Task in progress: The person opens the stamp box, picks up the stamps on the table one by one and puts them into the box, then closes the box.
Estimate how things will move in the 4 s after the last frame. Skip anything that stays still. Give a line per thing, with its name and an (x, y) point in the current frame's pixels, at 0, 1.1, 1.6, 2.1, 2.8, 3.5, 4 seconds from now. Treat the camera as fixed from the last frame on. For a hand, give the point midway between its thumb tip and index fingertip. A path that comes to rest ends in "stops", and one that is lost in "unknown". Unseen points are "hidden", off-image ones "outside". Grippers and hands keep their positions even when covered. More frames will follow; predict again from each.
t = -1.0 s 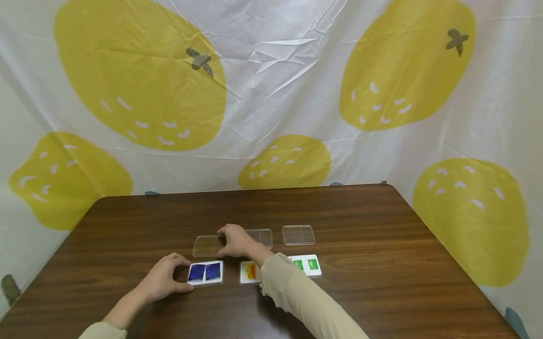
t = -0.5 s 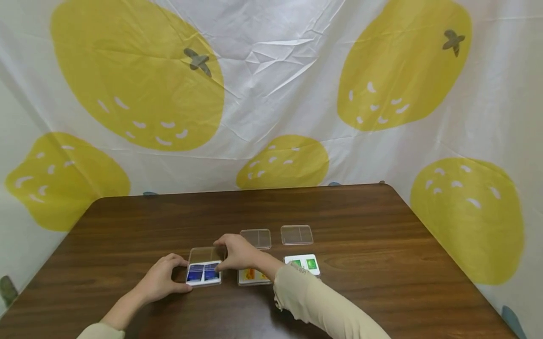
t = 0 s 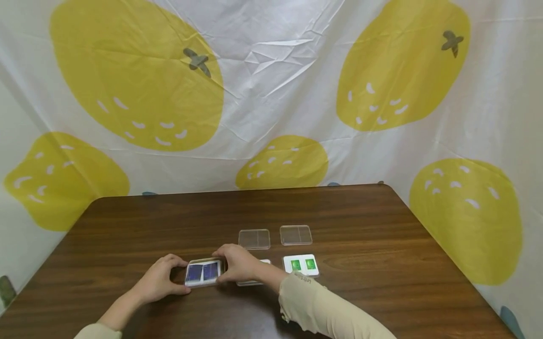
clear plastic box lid: (254, 239) (254, 239) (254, 239) (254, 239) (254, 239) (258, 243) (260, 265)
left hand: (198, 272) (198, 272) (198, 272) (214, 258) (243, 266) stops
right hand: (221, 263) (219, 265) (222, 268) (245, 240) (269, 235) (273, 240) (277, 259)

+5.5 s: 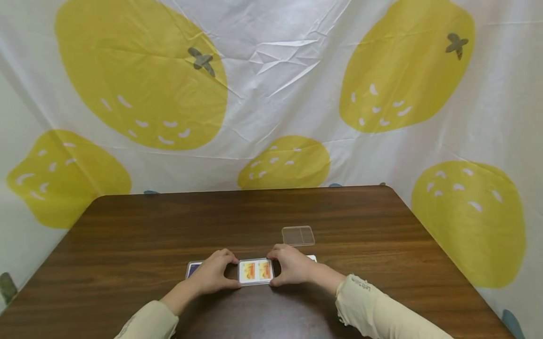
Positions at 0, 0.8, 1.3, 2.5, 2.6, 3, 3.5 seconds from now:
clear plastic box lid: (298, 235) (298, 235) (300, 236) (305, 242) (306, 244) (306, 256) (304, 266)
left hand: (245, 268) (282, 259) (290, 263) stops
right hand: (272, 266) (309, 230) (308, 230) (313, 240) (314, 241) (315, 253) (313, 262)

